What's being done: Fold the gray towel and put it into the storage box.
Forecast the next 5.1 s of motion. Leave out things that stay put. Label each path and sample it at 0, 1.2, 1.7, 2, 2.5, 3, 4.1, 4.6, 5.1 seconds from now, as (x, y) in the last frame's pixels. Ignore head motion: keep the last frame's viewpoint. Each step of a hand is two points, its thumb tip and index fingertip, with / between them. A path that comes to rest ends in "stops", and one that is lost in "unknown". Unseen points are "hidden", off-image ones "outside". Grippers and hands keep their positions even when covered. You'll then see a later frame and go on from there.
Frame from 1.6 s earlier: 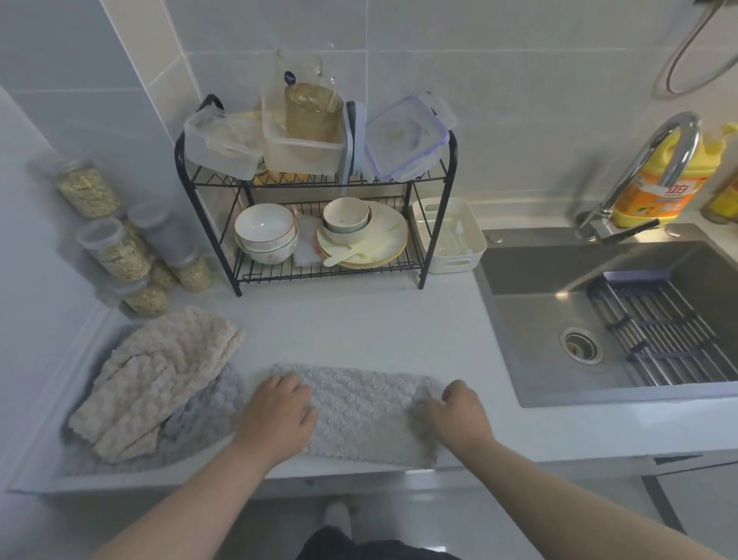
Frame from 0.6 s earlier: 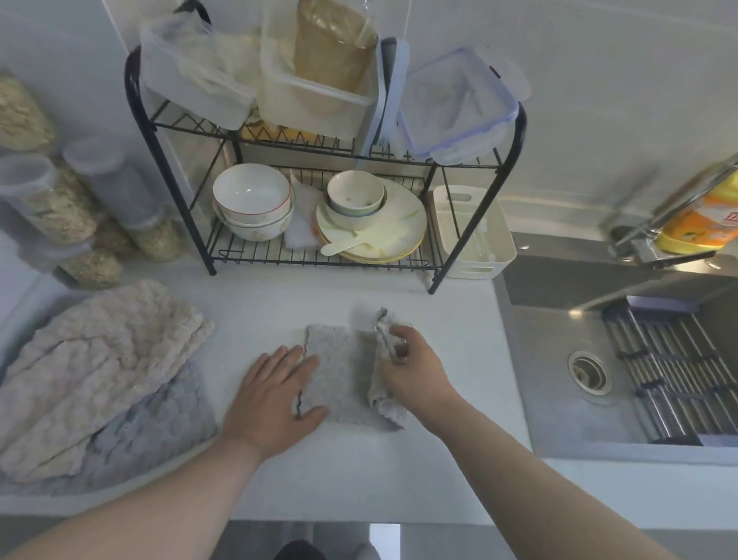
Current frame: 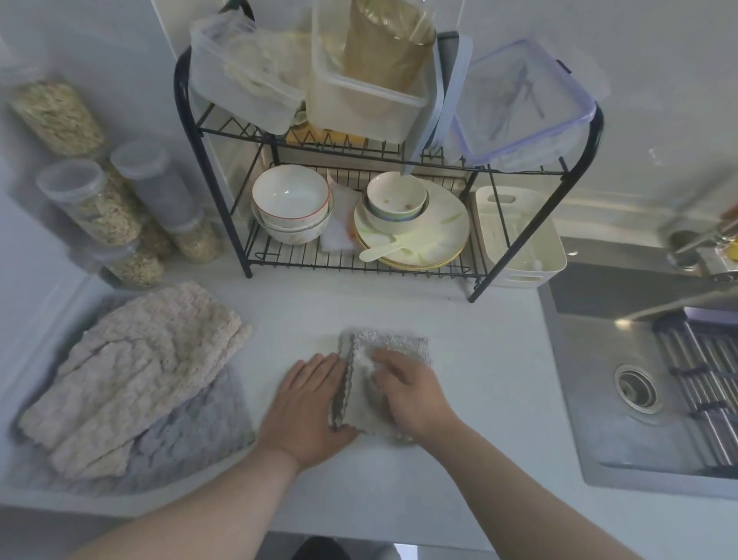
gray textured towel: (378, 381) (416, 470) (471, 408) (580, 446) hidden hidden hidden outside outside
left hand: (357, 425)/(341, 360) (383, 518)/(439, 435) (415, 422)/(461, 342) (595, 479)/(581, 369) unknown
right hand: (381, 368)/(367, 357) (449, 440)/(439, 405) (549, 488)/(519, 416) (683, 555)/(663, 452) unknown

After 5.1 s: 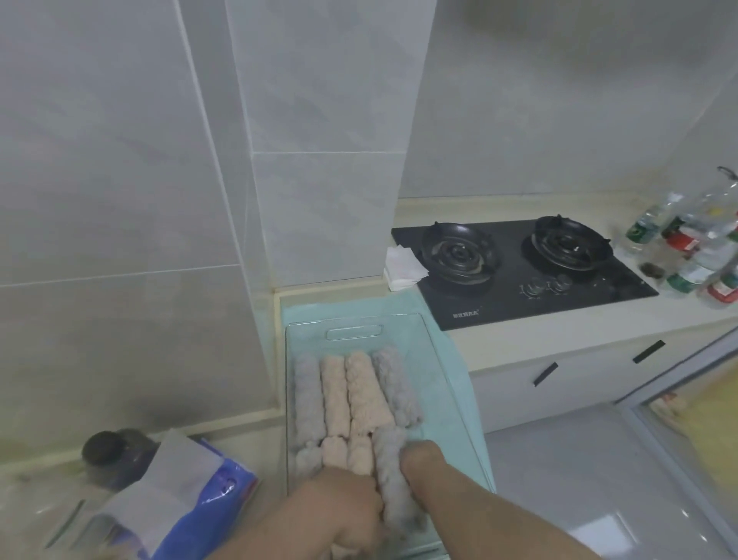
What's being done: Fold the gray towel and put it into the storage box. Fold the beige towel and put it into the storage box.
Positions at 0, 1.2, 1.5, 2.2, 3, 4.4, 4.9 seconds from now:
gray textured towel: (394, 479) (405, 490) (408, 493) (418, 496) (560, 527) hidden hidden

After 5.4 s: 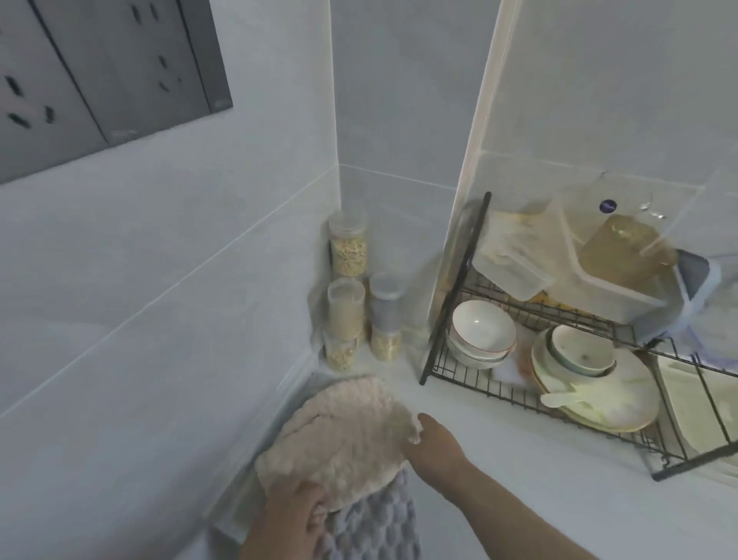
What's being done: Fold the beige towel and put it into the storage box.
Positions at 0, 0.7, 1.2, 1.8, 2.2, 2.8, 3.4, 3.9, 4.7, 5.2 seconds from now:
beige textured towel: (343, 441) (339, 409) (479, 487) outside outside (558, 558) outside outside outside outside
left hand: (324, 512)/(331, 499) (291, 373)/(305, 379) (482, 382)/(513, 375) outside outside/(538, 531) (510, 443)/(508, 432) outside outside outside/(518, 528) outside/(500, 509)
right hand: (406, 435)/(407, 433) (391, 412)/(377, 416) (641, 508)/(624, 486) outside outside (665, 526)/(655, 509) outside outside outside outside/(546, 543)

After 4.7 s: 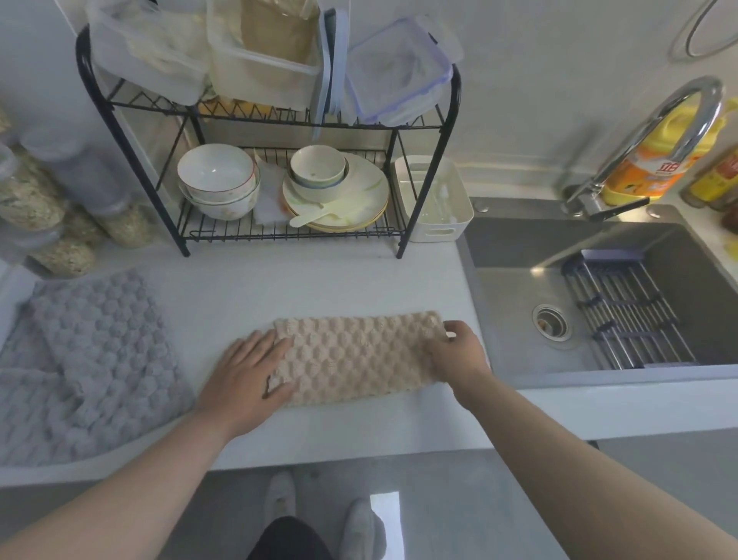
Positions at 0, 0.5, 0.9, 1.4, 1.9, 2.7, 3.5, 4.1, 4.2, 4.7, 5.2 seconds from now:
beige textured towel: (357, 357) (306, 352) (307, 349) (311, 351) (307, 353) (244, 297) (281, 325) outside outside hidden outside
left hand: (293, 380)/(287, 334) (281, 371)/(271, 328) (280, 371)/(272, 332) (259, 358)/(262, 326) (273, 372)/(279, 343) (200, 283)/(234, 258) (246, 328)/(275, 251) (696, 393)/outside outside unknown
right hand: (432, 341)/(434, 327) (300, 352)/(299, 331) (283, 367)/(288, 343) (291, 387)/(276, 374) (329, 370)/(336, 368) (267, 308)/(275, 287) (306, 352)/(337, 285) outside outside unknown

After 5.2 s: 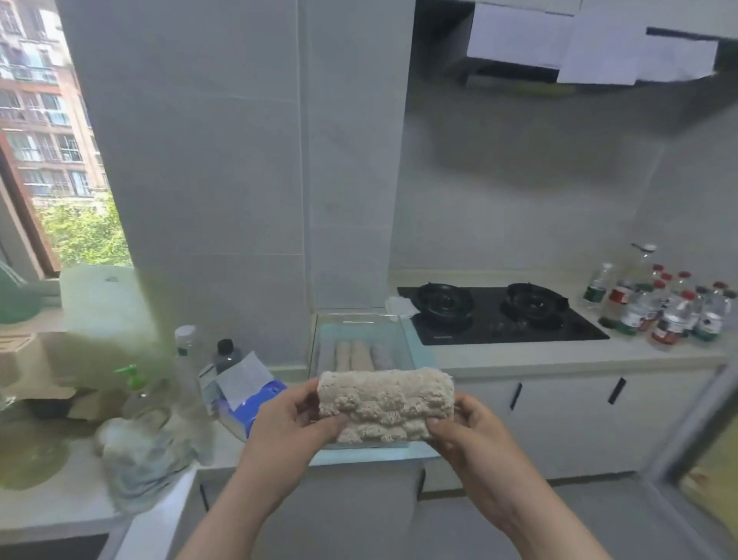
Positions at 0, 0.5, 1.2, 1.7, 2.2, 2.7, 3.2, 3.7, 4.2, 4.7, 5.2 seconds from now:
beige textured towel: (385, 405) (391, 319) (430, 339) (383, 404) (380, 417) (383, 402) (390, 413) (393, 418) (393, 408) (397, 396) (397, 396)
left hand: (344, 424)/(349, 388) (370, 335)/(367, 318) (397, 404)/(393, 405) (381, 400)/(382, 401) (370, 404)/(368, 407) (373, 403)/(379, 404) (385, 406)/(379, 413) (386, 403)/(393, 400) (387, 405)/(383, 410) (380, 381)/(374, 388) (386, 374)/(383, 379)
right hand: (426, 432)/(420, 405) (406, 326)/(397, 317) (432, 328)/(423, 326) (392, 379)/(388, 384) (383, 394)/(384, 399) (379, 373)/(374, 374) (382, 381)/(371, 383) (376, 380)/(375, 394) (375, 361)/(370, 381) (400, 319)/(393, 322) (417, 319)/(414, 322)

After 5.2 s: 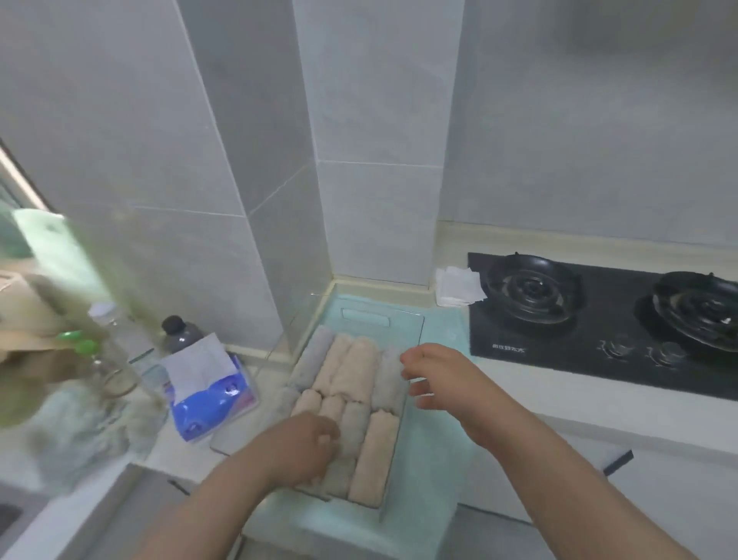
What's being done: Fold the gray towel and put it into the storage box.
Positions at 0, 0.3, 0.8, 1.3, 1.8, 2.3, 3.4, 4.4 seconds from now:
left hand: (340, 438)/(344, 435) (86, 541)/(116, 494) unknown
right hand: (407, 364)/(399, 368) (306, 403)/(284, 396) unknown

